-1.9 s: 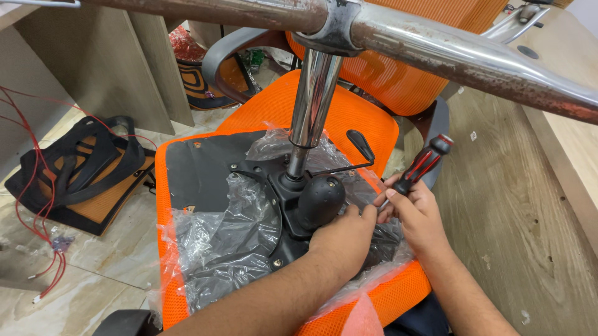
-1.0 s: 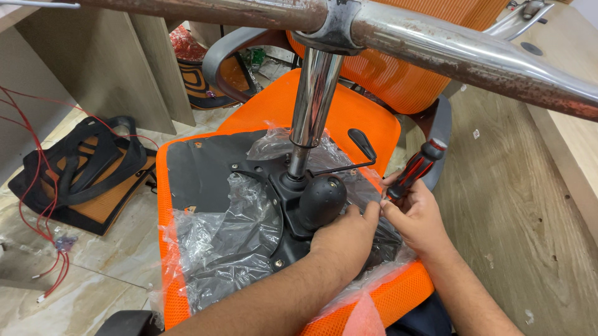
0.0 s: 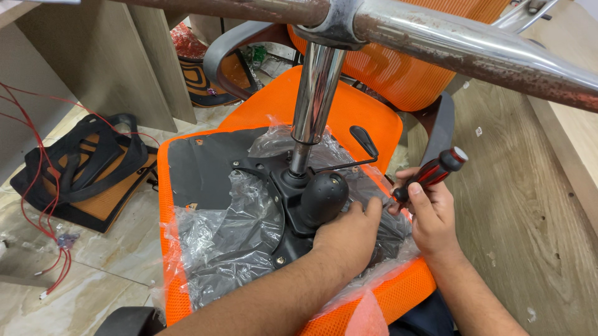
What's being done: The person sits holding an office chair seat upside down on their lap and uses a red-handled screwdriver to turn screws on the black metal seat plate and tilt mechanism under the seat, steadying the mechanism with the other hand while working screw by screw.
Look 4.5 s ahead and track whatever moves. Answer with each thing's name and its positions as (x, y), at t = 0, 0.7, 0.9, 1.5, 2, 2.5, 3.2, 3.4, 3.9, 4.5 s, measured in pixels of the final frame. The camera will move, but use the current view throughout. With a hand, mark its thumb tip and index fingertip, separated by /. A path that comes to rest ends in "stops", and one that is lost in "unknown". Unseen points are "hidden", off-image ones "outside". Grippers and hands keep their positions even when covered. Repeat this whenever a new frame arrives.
left hand: (363, 241)/(368, 212) (362, 243)/(369, 213) (361, 243)/(368, 213) (361, 242)/(368, 214) (362, 243)/(368, 214) (362, 242)/(369, 214) (361, 241)/(364, 222) (361, 241)/(363, 224) (361, 241)/(362, 223) (363, 239)/(368, 213)
right hand: (414, 185)/(403, 175) (401, 192)/(401, 172) (401, 192)/(402, 172) (401, 193)/(402, 173) (400, 190)/(402, 172) (402, 190)/(403, 174) (402, 191)/(403, 175) (403, 192)/(403, 174) (394, 193)/(401, 172) (409, 194)/(403, 169)

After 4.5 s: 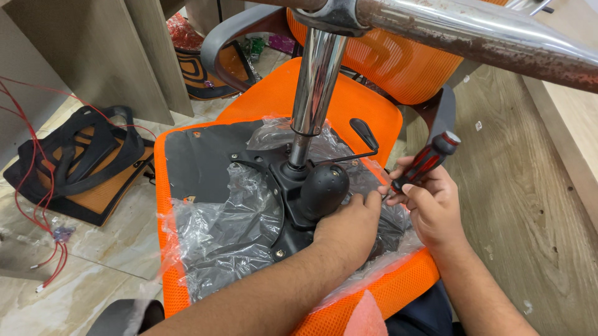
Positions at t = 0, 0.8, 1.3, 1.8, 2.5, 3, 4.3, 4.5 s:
left hand: (362, 232)/(367, 206) (362, 231)/(365, 208) (360, 232)/(365, 203) (363, 228)/(365, 203) (364, 233)/(367, 200) (364, 236)/(367, 199) (354, 239)/(353, 221) (355, 239)/(352, 220)
right hand: (408, 187)/(402, 161) (414, 185)/(405, 162) (415, 188)/(404, 162) (389, 182)/(395, 161) (385, 183)/(399, 153) (387, 182)/(401, 154) (399, 177)/(404, 156) (406, 177)/(408, 155)

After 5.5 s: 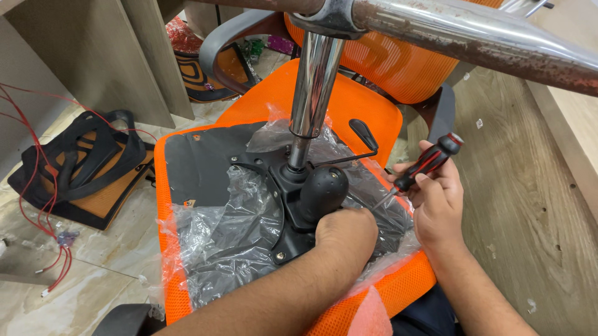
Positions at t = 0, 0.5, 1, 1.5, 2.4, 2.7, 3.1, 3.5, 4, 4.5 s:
red and black screwdriver: (417, 171) (416, 171) (416, 170) (412, 168) (405, 167) (405, 168) (411, 169) (408, 167) stops
left hand: (353, 242)/(354, 228) (355, 238)/(355, 229) (354, 240)/(354, 231) (355, 241)/(356, 234) (357, 245)/(361, 242) stops
right hand: (421, 176)/(423, 145) (422, 171)/(429, 157) (425, 170)/(431, 155) (416, 169)/(423, 155) (402, 175)/(401, 158) (416, 174)/(401, 154) (408, 174)/(409, 162) (419, 174)/(405, 154) (415, 173)/(402, 155) (416, 171)/(400, 157)

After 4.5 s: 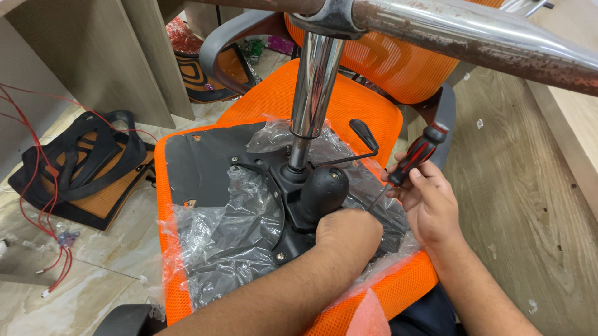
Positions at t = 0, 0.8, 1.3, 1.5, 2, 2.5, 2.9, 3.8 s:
left hand: (357, 243)/(361, 243) (356, 244)/(361, 243) (354, 244)/(359, 241) (357, 239)/(358, 232) (357, 239)/(359, 235) (356, 242)/(360, 240) (355, 246)/(361, 242) (353, 243)/(355, 228)
right hand: (416, 171)/(400, 157) (411, 171)/(409, 158) (415, 169)/(413, 156) (406, 172)/(405, 157) (417, 166)/(415, 162) (413, 167)/(414, 159) (405, 172)/(404, 158) (408, 171)/(405, 155)

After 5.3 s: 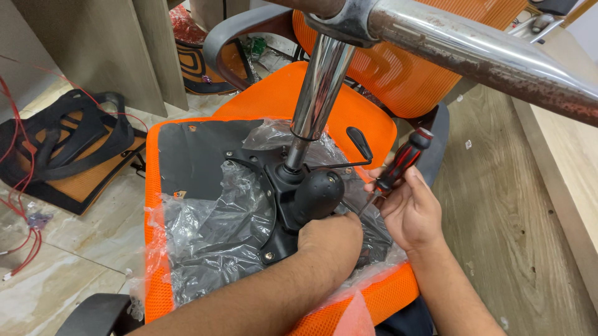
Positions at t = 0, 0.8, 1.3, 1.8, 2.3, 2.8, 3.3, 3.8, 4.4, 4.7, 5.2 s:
right hand: (414, 170)/(391, 163) (414, 169)/(395, 171) (406, 172)/(388, 165) (409, 171)/(391, 160) (412, 169)/(396, 162) (414, 171)/(399, 166) (407, 172)/(398, 167) (403, 176)/(394, 165) (408, 174)/(395, 165) (410, 172)/(398, 175) (408, 174)/(386, 168)

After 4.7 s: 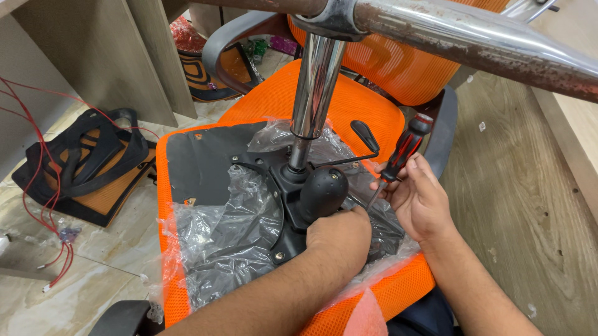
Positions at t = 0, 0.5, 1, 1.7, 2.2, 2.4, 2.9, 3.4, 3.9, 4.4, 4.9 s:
red and black screwdriver: (397, 162) (399, 162) (398, 161) (395, 160) (394, 161) (405, 166) (396, 162) (398, 161) (399, 164) (413, 167) (413, 167)
right hand: (414, 161)/(402, 165) (412, 163)/(390, 159) (394, 171)/(394, 156) (398, 169)/(391, 162) (402, 166)/(381, 161) (390, 171)/(392, 164) (388, 176)/(390, 164) (403, 168)/(390, 157) (410, 167)/(395, 158) (428, 165)/(411, 154) (429, 165)/(412, 154)

